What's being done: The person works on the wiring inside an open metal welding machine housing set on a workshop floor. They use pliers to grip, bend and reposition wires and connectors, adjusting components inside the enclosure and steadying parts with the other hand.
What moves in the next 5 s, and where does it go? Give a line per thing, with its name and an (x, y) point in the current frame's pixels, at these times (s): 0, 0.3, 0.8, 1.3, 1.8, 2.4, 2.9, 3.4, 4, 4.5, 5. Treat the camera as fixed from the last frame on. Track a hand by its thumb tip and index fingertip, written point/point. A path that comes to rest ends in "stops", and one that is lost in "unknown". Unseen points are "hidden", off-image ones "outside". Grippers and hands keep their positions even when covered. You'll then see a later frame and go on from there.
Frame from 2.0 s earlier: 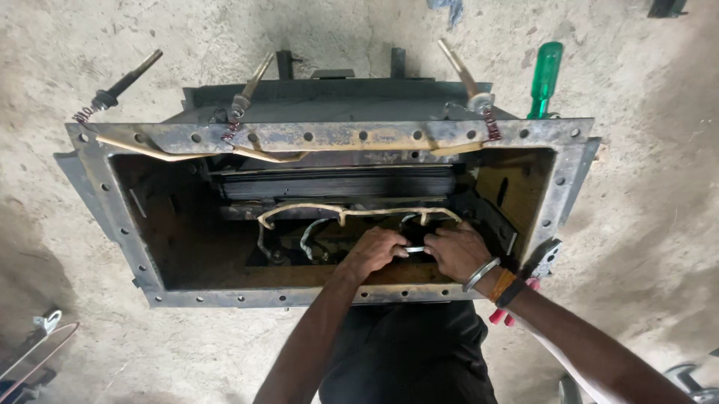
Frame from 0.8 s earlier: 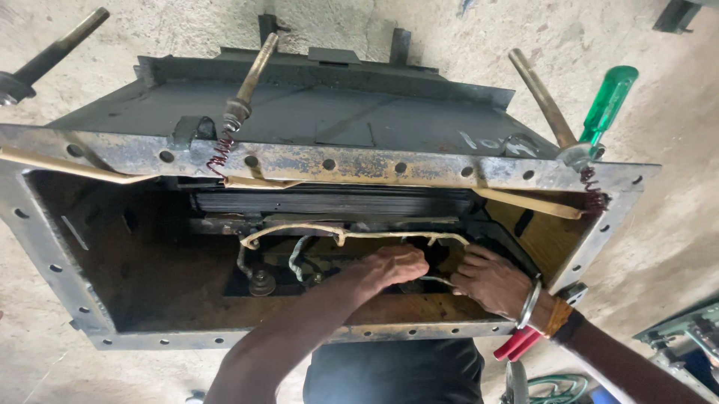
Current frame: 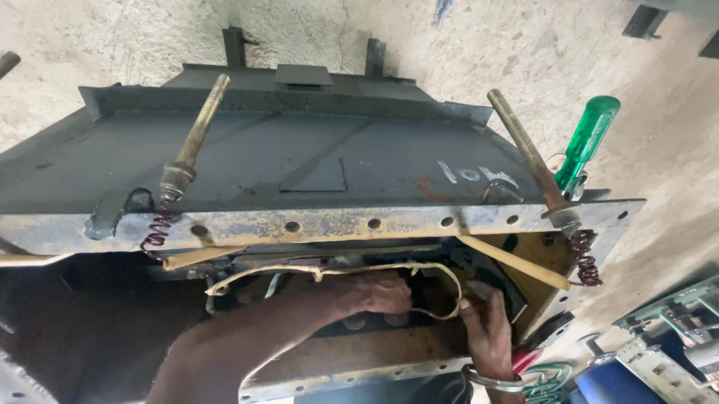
cream insulated lead wire: (452, 275) (437, 266) (410, 267) hidden hidden hidden hidden hidden hidden (447, 263) (445, 255)
left hand: (397, 298)/(400, 299) (398, 299)/(399, 300) (398, 304)/(400, 304) (403, 310)/(406, 311) (405, 310)/(408, 311) (420, 304)/(424, 304) (423, 302)/(428, 302) (435, 284)/(441, 284) (445, 274)/(450, 276) (442, 299)/(450, 296) (388, 294)/(395, 282)
right hand: (460, 300)/(468, 281) (447, 292)/(448, 275) (422, 293)/(422, 270) (405, 302)/(407, 262) (395, 296)/(409, 256) (407, 300)/(417, 256) (408, 322)/(415, 268) (403, 299)/(409, 257) (411, 282)/(413, 252) (488, 317)/(488, 302) (484, 362)/(539, 346)

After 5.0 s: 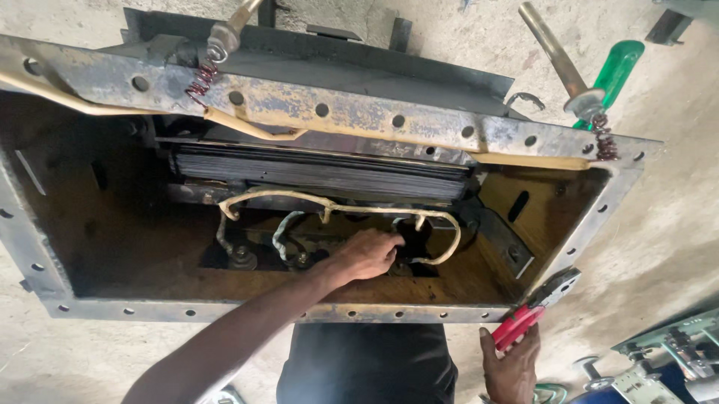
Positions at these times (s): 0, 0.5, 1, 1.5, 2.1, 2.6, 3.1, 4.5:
red-handled pliers: (536, 307) (555, 331) (497, 334) (484, 298) (470, 286) (495, 308) (471, 255) (514, 244)
cream insulated lead wire: (453, 221) (438, 249) (444, 221) (456, 222) (466, 227) (464, 225) stops
left hand: (393, 254)/(400, 246) (433, 243)/(451, 232) (383, 264)/(396, 250) (393, 255)/(402, 250) (394, 265)/(403, 262) (390, 251)/(388, 257) (268, 284)/(258, 263) (257, 270)/(250, 253)
right hand: (482, 334)/(540, 322) (507, 347)/(513, 342) (482, 355)/(484, 342) (514, 336)/(519, 299) (498, 306)/(505, 287) (516, 350)/(526, 315) (492, 309)/(503, 248) (516, 295)/(533, 249)

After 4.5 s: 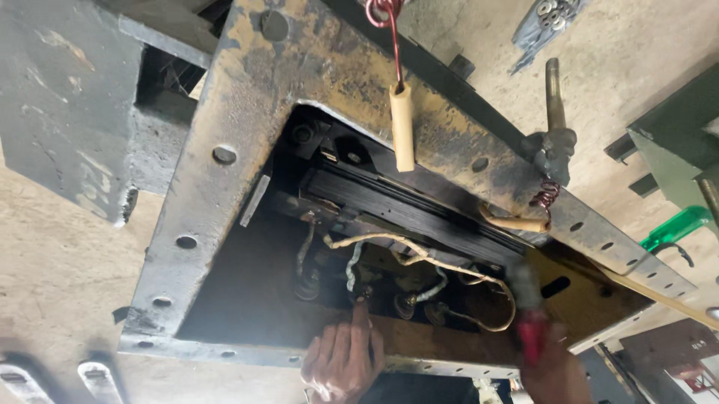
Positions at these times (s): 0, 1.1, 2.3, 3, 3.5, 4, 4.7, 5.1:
red-handled pliers: (529, 314) (481, 329) (503, 299) (489, 297) (498, 297) (488, 292) (492, 289) (487, 370)
cream insulated lead wire: (506, 290) (502, 290) (483, 287) (466, 281) stops
left hand: (359, 315)/(357, 297) (355, 309)/(354, 292) (437, 317)/(435, 302) (398, 306)/(398, 304) (401, 296)/(404, 300) (404, 299)/(404, 300) (404, 290)/(406, 292) (414, 292)/(413, 294)
right hand: (520, 356)/(540, 321) (513, 376)/(514, 363) (481, 311)/(475, 307) (466, 309)/(461, 309) (476, 304)/(474, 302) (467, 298)/(463, 298) (481, 304)/(471, 304) (489, 403)/(490, 379)

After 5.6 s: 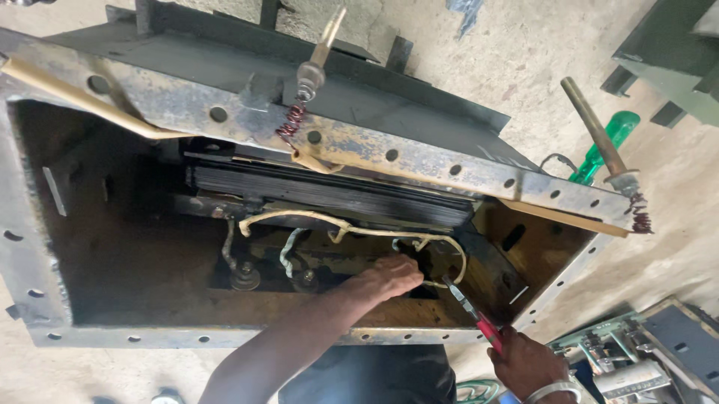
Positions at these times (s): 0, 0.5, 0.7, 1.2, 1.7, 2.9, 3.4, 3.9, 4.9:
red-handled pliers: (477, 316) (483, 330) (483, 340) (480, 320) (476, 288) (496, 380) (483, 336) (511, 335) (511, 335)
cream insulated lead wire: (458, 246) (463, 250) (465, 253) (461, 249) (457, 241) (457, 239) (455, 240) (441, 235) (464, 247)
left hand: (402, 284)/(398, 287) (417, 281)/(407, 280) (403, 293)/(396, 294) (403, 291)/(401, 293) (416, 292)/(412, 291) (475, 285)/(474, 258) (454, 254)/(461, 243) (452, 256)/(446, 254) (391, 277)/(390, 272)
right hand: (496, 352)/(508, 336) (491, 375)/(497, 336) (491, 377)/(498, 331) (499, 363)/(495, 343) (487, 296)/(501, 318) (469, 378)/(498, 369) (461, 343)/(488, 340) (485, 349)/(488, 337) (443, 271)/(443, 276)

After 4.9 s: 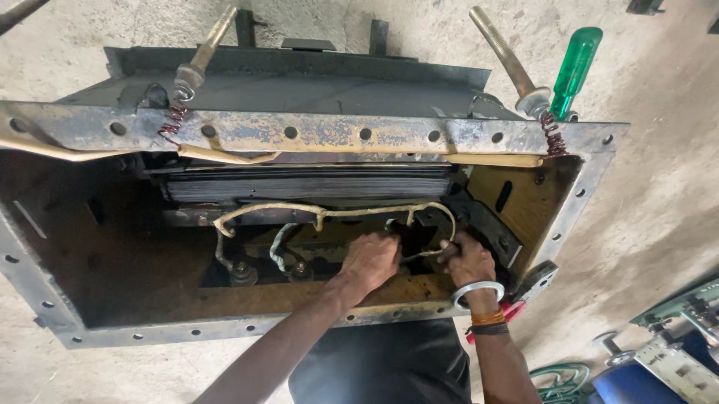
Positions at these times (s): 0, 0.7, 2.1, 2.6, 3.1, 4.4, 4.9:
red-handled pliers: (520, 301) (520, 301) hidden hidden (477, 241) (470, 250) (461, 251)
cream insulated lead wire: (448, 213) (449, 214) hidden hidden (336, 251) (413, 199) (422, 202)
left hand: (390, 256)/(388, 252) (383, 270)/(387, 262) unknown

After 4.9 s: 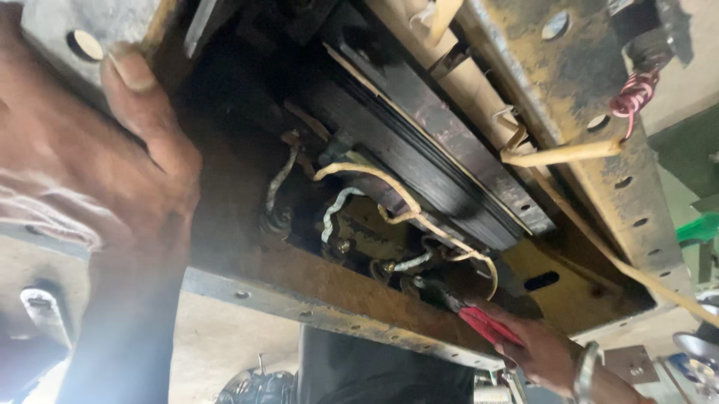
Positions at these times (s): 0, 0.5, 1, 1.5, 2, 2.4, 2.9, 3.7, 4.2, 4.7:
red-handled pliers: (472, 314) (496, 295) (546, 279) (516, 302) (470, 311) (470, 311) (481, 299) (471, 299) (470, 312) (471, 310)
left hand: (102, 103)/(15, 25) (103, 95)/(17, 32) (113, 111)/(13, 31) (115, 101)/(7, 21) (110, 109)/(4, 33) (118, 109)/outside (109, 111)/(25, 55) unknown
right hand: (494, 343)/(479, 298) (514, 335)/(511, 283) (529, 327)/(546, 282) (504, 333)/(512, 285) (494, 327)/(493, 278) (496, 328)/(495, 282) (496, 341)/(497, 294) (479, 321)/(472, 286) (488, 325)/(483, 288) (487, 327)/(478, 286)

